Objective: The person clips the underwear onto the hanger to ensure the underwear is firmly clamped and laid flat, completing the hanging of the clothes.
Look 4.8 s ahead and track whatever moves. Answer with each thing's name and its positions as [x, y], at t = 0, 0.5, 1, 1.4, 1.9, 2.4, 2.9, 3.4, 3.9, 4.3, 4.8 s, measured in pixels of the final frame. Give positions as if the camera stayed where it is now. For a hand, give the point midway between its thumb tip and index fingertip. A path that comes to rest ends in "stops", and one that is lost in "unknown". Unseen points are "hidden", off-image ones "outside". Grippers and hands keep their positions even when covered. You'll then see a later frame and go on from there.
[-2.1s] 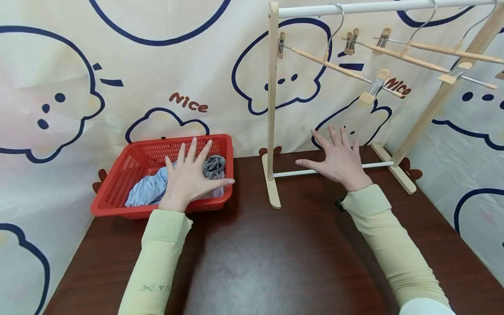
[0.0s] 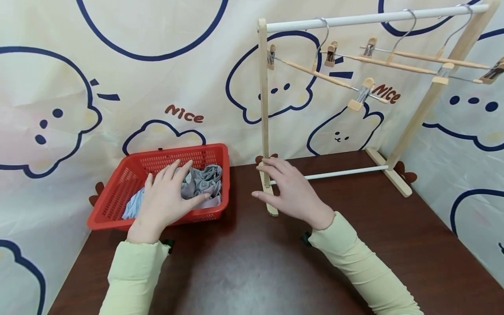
grey boxer underwear: [202, 181] [202, 181] [202, 181] [202, 181] [202, 181] [202, 181] [196, 180] [189, 177] [189, 170] [192, 168] [204, 164]
left hand: [194, 180] [185, 182] [177, 176] [175, 162] [181, 159] [187, 168] [180, 174] [173, 152] [161, 140] [162, 132] [183, 119]
right hand: [251, 182] [218, 205] [213, 207] [213, 206] [213, 207] [213, 206] [213, 206] [213, 206] [213, 206] stops

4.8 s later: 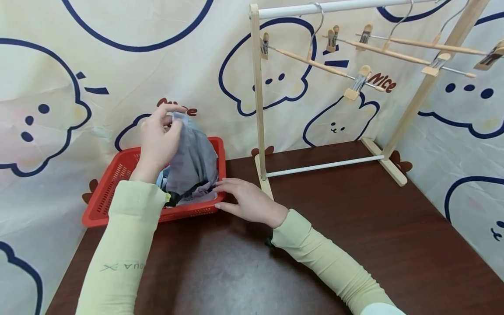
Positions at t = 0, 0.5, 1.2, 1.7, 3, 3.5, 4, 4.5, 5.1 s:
grey boxer underwear: [191, 160] [210, 162] [253, 138] [250, 158] [276, 177] [279, 182] [262, 174] [263, 165] [270, 173]
left hand: [176, 113] [204, 125] [248, 138] [220, 124] [235, 168] [254, 164] [215, 147] [211, 131] [205, 133]
right hand: [211, 197] [215, 175] [240, 151] [257, 142] [291, 150] [289, 160] [295, 142] [309, 132] [323, 135]

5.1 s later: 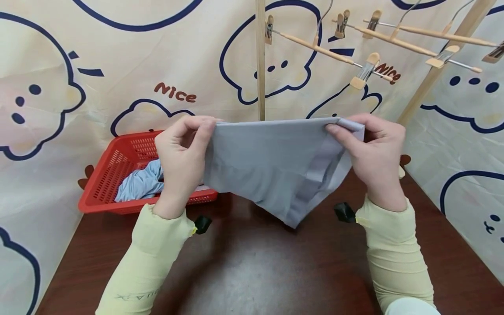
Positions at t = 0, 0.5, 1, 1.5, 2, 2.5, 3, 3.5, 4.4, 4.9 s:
grey boxer underwear: [277, 164] [279, 205] [290, 235] [288, 240] [288, 229] [288, 226] [274, 210] [292, 241] [289, 235] [280, 227]
left hand: [207, 121] [236, 154] [248, 201] [247, 208] [245, 187] [249, 179] [236, 163] [230, 173] [258, 181] [268, 292]
right hand: [329, 126] [342, 144] [303, 190] [303, 213] [307, 176] [306, 180] [326, 160] unknown

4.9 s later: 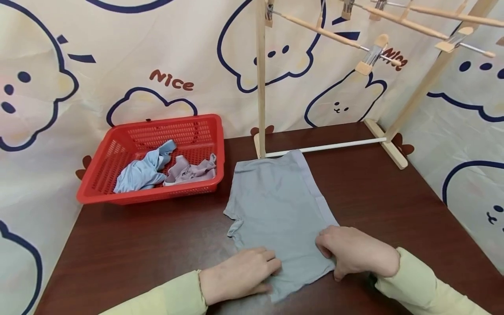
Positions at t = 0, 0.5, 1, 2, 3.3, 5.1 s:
grey boxer underwear: [280, 219] [285, 229] [289, 232] stops
left hand: [268, 283] [271, 259] [265, 190] [261, 241] [259, 81] unknown
right hand: [329, 263] [319, 257] [282, 187] [302, 229] [334, 163] unknown

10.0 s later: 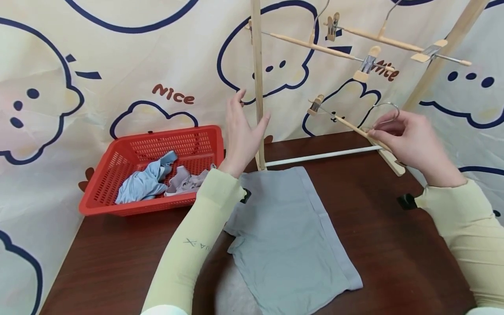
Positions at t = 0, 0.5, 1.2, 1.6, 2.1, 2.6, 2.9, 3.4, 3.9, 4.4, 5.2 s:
wooden clip hanger: [369, 137] [359, 151] [347, 172] [339, 187] [331, 207] [330, 211] [330, 215] stops
left hand: [252, 101] [266, 137] [280, 197] [278, 206] [278, 207] [278, 206] [278, 206] [279, 206] [279, 206] [280, 204] [284, 167]
right hand: [367, 131] [359, 145] [349, 168] [340, 182] [333, 199] [334, 204] [335, 209] [348, 210] [352, 212] [349, 198] [323, 175]

